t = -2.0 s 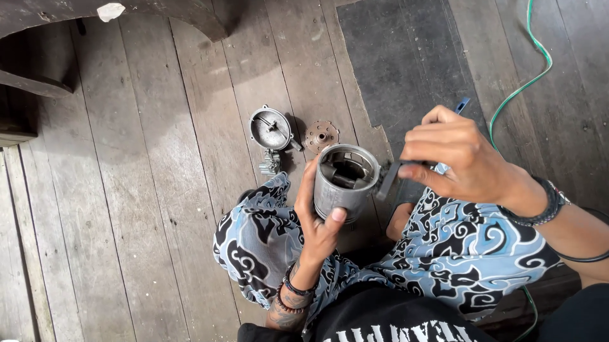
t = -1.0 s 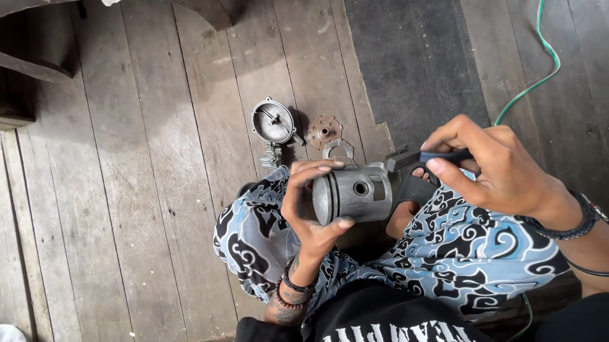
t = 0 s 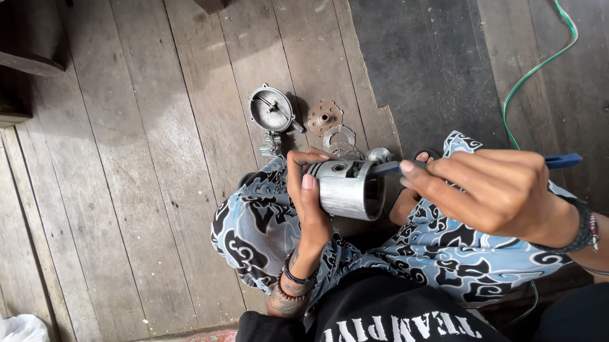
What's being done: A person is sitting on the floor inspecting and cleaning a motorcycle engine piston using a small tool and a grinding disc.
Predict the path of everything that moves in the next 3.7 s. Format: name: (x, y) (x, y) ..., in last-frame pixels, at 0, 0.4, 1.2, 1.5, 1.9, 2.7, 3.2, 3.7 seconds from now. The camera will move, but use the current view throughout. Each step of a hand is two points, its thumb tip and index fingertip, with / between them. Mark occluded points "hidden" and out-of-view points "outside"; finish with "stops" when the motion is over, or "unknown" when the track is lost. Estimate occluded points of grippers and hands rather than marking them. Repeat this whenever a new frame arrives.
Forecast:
silver engine piston: (344, 189) (342, 192) (326, 206) (338, 191) (324, 188) (319, 201) (310, 190) (319, 202)
blue-handled wire brush: (462, 166) (449, 188) (403, 222) (448, 160) (428, 170) (432, 176) (397, 192) (404, 215)
left hand: (313, 179)/(325, 162) (314, 183)/(323, 164) (296, 216)/(302, 183) (309, 185)/(318, 166) (297, 188)/(302, 163) (280, 190)/(302, 168) (277, 189)/(288, 167) (298, 228)/(287, 196)
right hand: (421, 167)/(412, 169) (413, 208)/(407, 194) (388, 217)/(396, 225) (411, 175)/(416, 168) (429, 181)/(387, 167) (436, 184)/(425, 171) (413, 196)/(396, 189) (391, 195)/(374, 212)

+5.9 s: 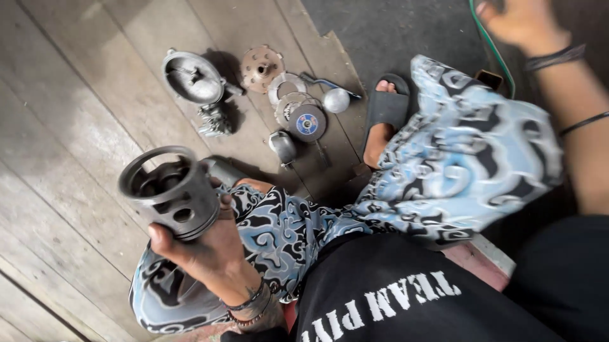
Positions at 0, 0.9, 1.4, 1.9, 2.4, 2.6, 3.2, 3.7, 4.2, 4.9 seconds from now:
silver engine piston: (173, 193) (183, 192) (179, 195) (218, 200) (229, 218) (218, 231) (210, 253) (221, 262) (233, 240) (237, 250)
dark grinding disc with blue label: (306, 123) (306, 123) (311, 121) (295, 109) (322, 141) (321, 149) (333, 193) (335, 165) (339, 134) (336, 143)
left hand: (155, 228)/(161, 174) (173, 223)/(181, 170) (156, 223)/(178, 180) (188, 231)/(199, 176) (214, 259)/(198, 197) (212, 273)/(185, 203) (203, 295)/(171, 209) (211, 311)/(185, 210) (219, 274)/(185, 204) (199, 295)/(202, 200)

